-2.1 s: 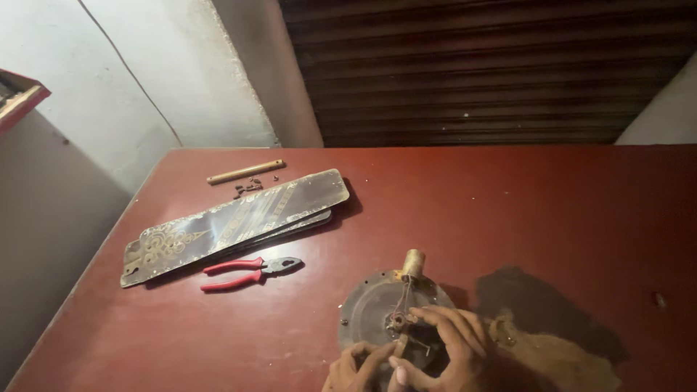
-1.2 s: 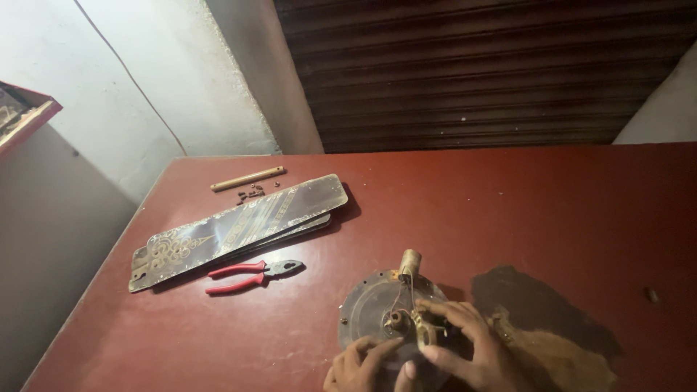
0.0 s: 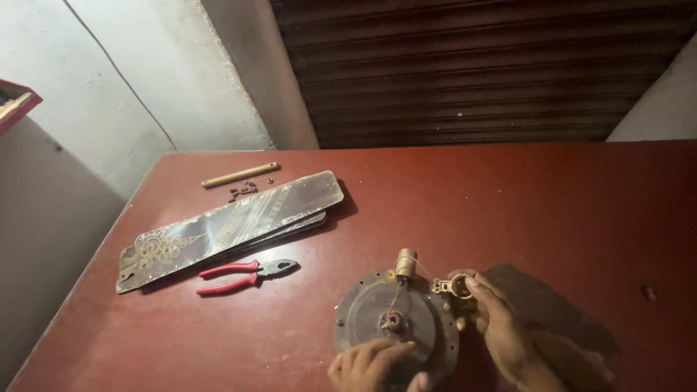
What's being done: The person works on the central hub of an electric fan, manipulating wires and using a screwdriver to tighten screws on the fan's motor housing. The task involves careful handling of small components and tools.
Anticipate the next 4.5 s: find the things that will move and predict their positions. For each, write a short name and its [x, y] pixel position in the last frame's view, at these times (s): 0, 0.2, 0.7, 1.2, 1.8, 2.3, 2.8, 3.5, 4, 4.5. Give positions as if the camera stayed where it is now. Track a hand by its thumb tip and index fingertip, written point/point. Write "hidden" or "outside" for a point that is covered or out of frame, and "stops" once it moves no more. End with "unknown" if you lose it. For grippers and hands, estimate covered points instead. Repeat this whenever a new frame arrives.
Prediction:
beige terminal block with ring clip: [454, 286] [456, 286] [452, 285] [452, 282] [452, 286] [453, 289] [455, 292] [452, 300] [460, 299] [458, 315]
left hand: [429, 368]/[405, 345] [398, 351]/[384, 334] [379, 310]/[376, 293] [389, 307]/[381, 298] [379, 309]/[374, 289] [375, 320]/[378, 301] [379, 324]/[379, 312] [373, 321]/[381, 318] [361, 325]/[372, 315] [353, 333]/[358, 328]
right hand: [472, 281]/[446, 286] [474, 280]/[448, 284] [474, 281]/[447, 281] [468, 286]/[453, 275] [466, 298]/[454, 283] [468, 297]/[457, 284] [471, 295]/[457, 284] [470, 299]/[453, 292] [476, 301]/[464, 291] [475, 314]/[463, 310]

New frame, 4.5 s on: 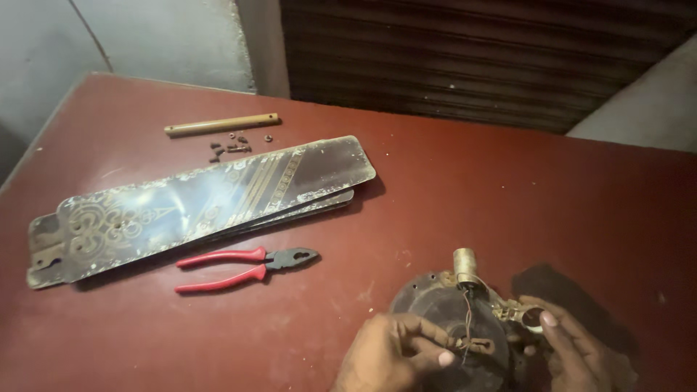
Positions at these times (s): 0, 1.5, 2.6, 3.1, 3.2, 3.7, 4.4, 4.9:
beige terminal block with ring clip: [524, 316] [527, 325] [524, 318] [513, 305] [514, 301] [512, 296] [466, 294] [427, 297]
left hand: [450, 359]/[446, 349] [476, 348]/[469, 348] [462, 347]/[474, 356] [465, 338]/[465, 341] [469, 335]/[469, 336] [464, 335]/[465, 340] [459, 341]/[459, 325] [393, 289]/[415, 321]
right hand: [550, 318]/[525, 309] [554, 326]/[530, 315] [552, 324]/[536, 312] [544, 310]/[519, 304] [538, 306]/[511, 300] [536, 300]/[510, 304] [480, 294]/[478, 301] [417, 313]/[437, 295]

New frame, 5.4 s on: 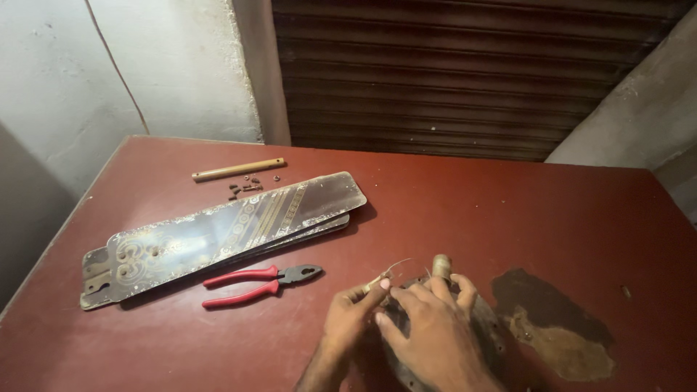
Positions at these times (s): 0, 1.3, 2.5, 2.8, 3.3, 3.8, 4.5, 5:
beige terminal block with ring clip: [372, 285] [389, 284] [379, 306] [380, 295] stops
left hand: [384, 284]/[390, 294] [395, 289]/[390, 288] [388, 320]/[376, 311] [381, 305]/[378, 301] [381, 308]/[365, 293] [437, 323]/[434, 305] [438, 319]/[431, 312] [436, 321]/[434, 317]
right hand: [381, 320]/[393, 290] [474, 316]/[475, 309] [469, 326]/[471, 317] [469, 326]/[471, 319] [471, 325]/[474, 316] [472, 327]/[472, 316] [439, 312]/[450, 312] [442, 313]/[448, 310]

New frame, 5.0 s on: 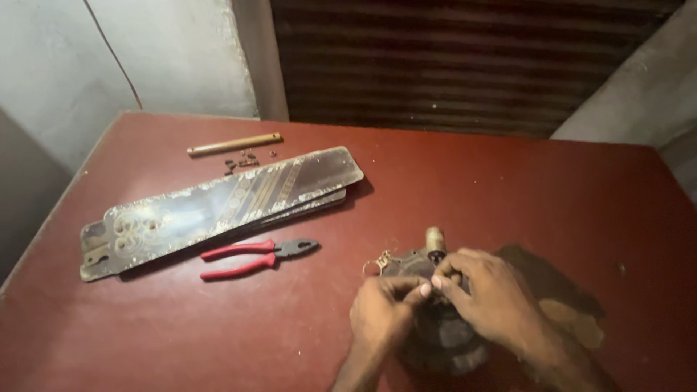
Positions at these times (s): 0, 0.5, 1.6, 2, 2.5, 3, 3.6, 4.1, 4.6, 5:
left hand: [428, 288]/[426, 284] [428, 288]/[425, 284] [425, 288]/[424, 280] [423, 287]/[422, 281] [419, 281]/[419, 278] [416, 277]/[418, 276] [433, 287]/[422, 282] [435, 290]/[420, 285] [430, 289]/[417, 286] [407, 283]/[397, 270]
right hand: [434, 280]/[440, 277] [438, 290]/[435, 272] [431, 283]/[442, 283] [434, 277]/[427, 266] [427, 282]/[433, 279] [428, 283]/[431, 279] [429, 278]/[431, 271] [438, 260]/[435, 261] [424, 288]/[420, 276] [438, 270]/[434, 254]

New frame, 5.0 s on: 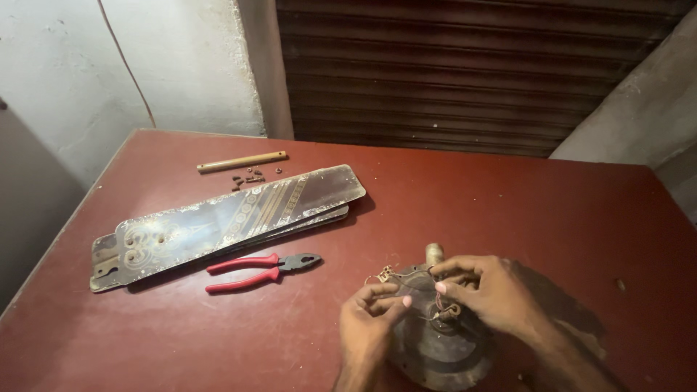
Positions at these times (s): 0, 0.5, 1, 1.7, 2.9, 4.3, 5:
round grey fan motor housing: [440, 327] [440, 327] [440, 327] [440, 327] [451, 338] [463, 379] outside
purple-handled screwdriver: hidden hidden hidden hidden hidden outside [652, 379]
left hand: [407, 300]/[397, 288] [396, 294]/[387, 283] [393, 289]/[387, 281] [382, 322]/[372, 304] [375, 334]/[374, 321] outside/[367, 355] outside/[369, 347]
right hand: [437, 287]/[434, 271] [439, 291]/[438, 274] [427, 289]/[425, 272] [504, 307]/[505, 287] [485, 334]/[470, 315] outside [675, 373]/[647, 348]

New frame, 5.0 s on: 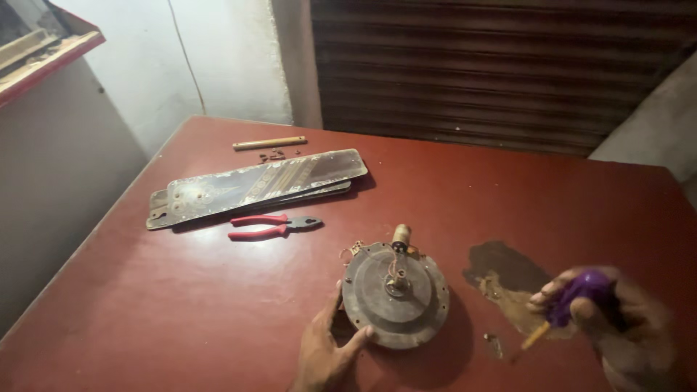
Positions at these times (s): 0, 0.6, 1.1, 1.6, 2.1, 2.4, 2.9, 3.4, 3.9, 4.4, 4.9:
round grey fan motor housing: [395, 294] [387, 293] [381, 294] [379, 295] [378, 295] [378, 295] [376, 295] [380, 299] stops
purple-handled screwdriver: [561, 311] [416, 225] [361, 234] [352, 234] [347, 237] [345, 235] [343, 229] [347, 230] [350, 230] [354, 234] [348, 232]
left hand: [371, 330]/[339, 279] [380, 352]/[335, 276] [378, 353]/[334, 278] [375, 353]/[332, 279] [375, 353]/[332, 278] [377, 353]/[332, 276] [369, 317]/[335, 273] [382, 326]/[345, 289] [379, 319]/[350, 280] stops
right hand: [578, 304]/[563, 287] [435, 216]/[438, 189] [366, 226]/[374, 205] [357, 226]/[362, 203] [352, 231]/[354, 207] [347, 230]/[347, 196] [353, 201]/[349, 208] [361, 189]/[364, 215] [367, 186]/[370, 217] [373, 187]/[381, 218] [363, 189]/[374, 216]

